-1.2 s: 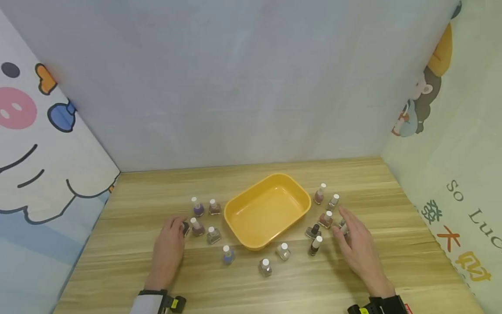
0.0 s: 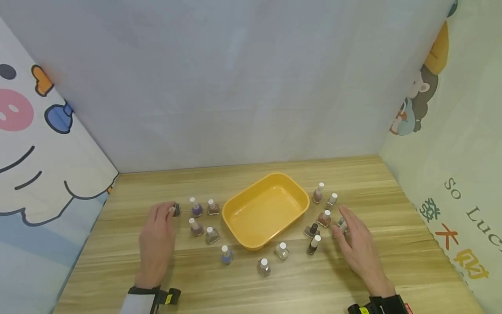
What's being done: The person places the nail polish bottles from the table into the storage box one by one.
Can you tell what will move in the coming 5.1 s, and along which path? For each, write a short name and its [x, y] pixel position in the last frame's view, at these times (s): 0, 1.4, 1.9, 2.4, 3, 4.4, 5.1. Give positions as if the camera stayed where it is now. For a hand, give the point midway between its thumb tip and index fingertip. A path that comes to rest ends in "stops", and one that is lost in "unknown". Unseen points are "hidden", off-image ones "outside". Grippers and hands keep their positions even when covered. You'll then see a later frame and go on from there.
left hand: [174, 205] [230, 201] [246, 201] [252, 209] [255, 214] [262, 219] [265, 216]

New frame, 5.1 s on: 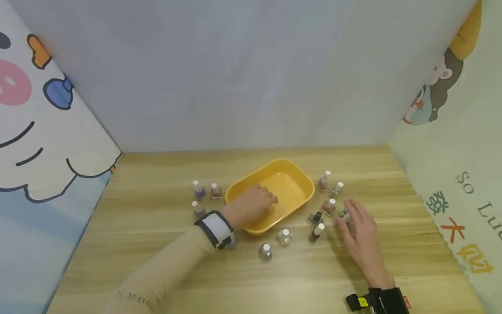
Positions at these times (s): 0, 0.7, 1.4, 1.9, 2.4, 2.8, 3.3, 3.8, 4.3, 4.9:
purple nail polish bottle: hidden hidden [340, 223] [342, 222] [342, 222] [345, 219] [345, 211] [320, 198] [302, 189] [291, 191]
left hand: [268, 203] [263, 189] [233, 167] [210, 171] [203, 181] [201, 188] [198, 192] [197, 195] stops
right hand: [333, 207] [331, 211] [332, 212] [335, 211] [337, 210] [339, 209] [336, 201] [317, 194] [301, 184] [286, 183]

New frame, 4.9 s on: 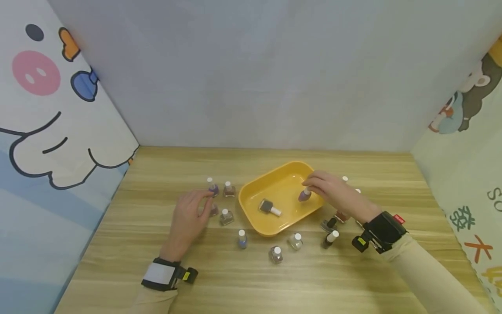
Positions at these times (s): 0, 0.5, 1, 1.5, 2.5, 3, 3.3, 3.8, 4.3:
right hand: [300, 186] [295, 189] [291, 185] [287, 182] [282, 184] stops

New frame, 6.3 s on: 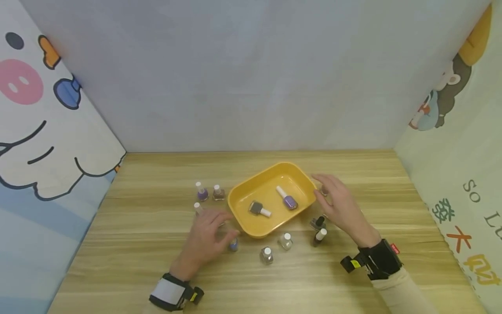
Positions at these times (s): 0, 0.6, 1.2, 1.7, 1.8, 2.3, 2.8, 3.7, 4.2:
blue nail polish bottle: [234, 243] [234, 241] [233, 240] [236, 235] [235, 229] [244, 215] [250, 218] hidden hidden
left hand: [235, 221] [238, 229] [236, 232] [236, 222] [237, 218] [244, 207] [251, 210] [260, 213] [264, 212]

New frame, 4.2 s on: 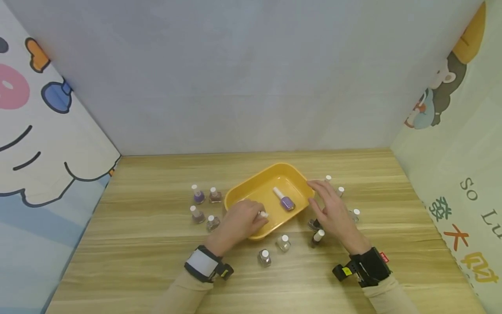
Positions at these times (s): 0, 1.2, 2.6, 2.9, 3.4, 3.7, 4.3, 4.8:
blue nail polish bottle: hidden [269, 222] hidden hidden [266, 226] [258, 227] stops
left hand: [262, 213] [268, 218] [268, 218] [267, 217] [262, 218] [255, 216] [239, 210] [236, 211]
right hand: [302, 190] [305, 191] [307, 194] [309, 193] [314, 193] [316, 196] [320, 201] [321, 203]

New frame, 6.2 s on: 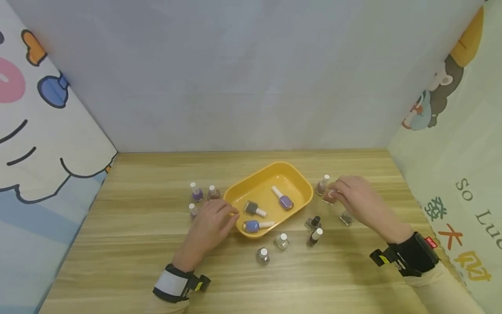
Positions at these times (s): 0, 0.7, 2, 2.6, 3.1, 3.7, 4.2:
reddish pink nail polish bottle: [330, 195] [299, 179] [291, 189] stops
left hand: [236, 212] [238, 215] [240, 217] [243, 215] [244, 218] stops
right hand: [322, 191] [296, 176] [281, 181] [274, 180] stops

